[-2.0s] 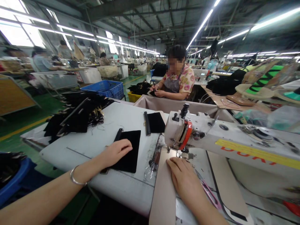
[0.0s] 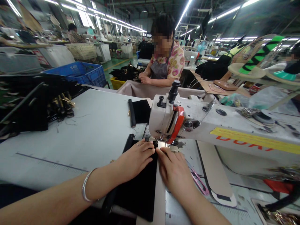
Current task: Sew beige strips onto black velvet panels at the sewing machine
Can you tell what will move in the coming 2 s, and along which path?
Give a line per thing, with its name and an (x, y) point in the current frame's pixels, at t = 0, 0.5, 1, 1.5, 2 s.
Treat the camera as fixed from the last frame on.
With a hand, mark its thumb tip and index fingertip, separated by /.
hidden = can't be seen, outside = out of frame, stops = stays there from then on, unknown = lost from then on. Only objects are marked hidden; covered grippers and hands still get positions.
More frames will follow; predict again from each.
beige strip: (160, 191) (159, 188) (158, 170) (155, 155) (153, 146)
black velvet panel with rolled edge: (137, 181) (139, 168) (140, 150) (142, 134) (144, 123)
left hand: (153, 157)/(156, 152) (142, 212)/(157, 199) (141, 189)/(154, 188) (148, 163)/(155, 163) (151, 143)/(157, 147)

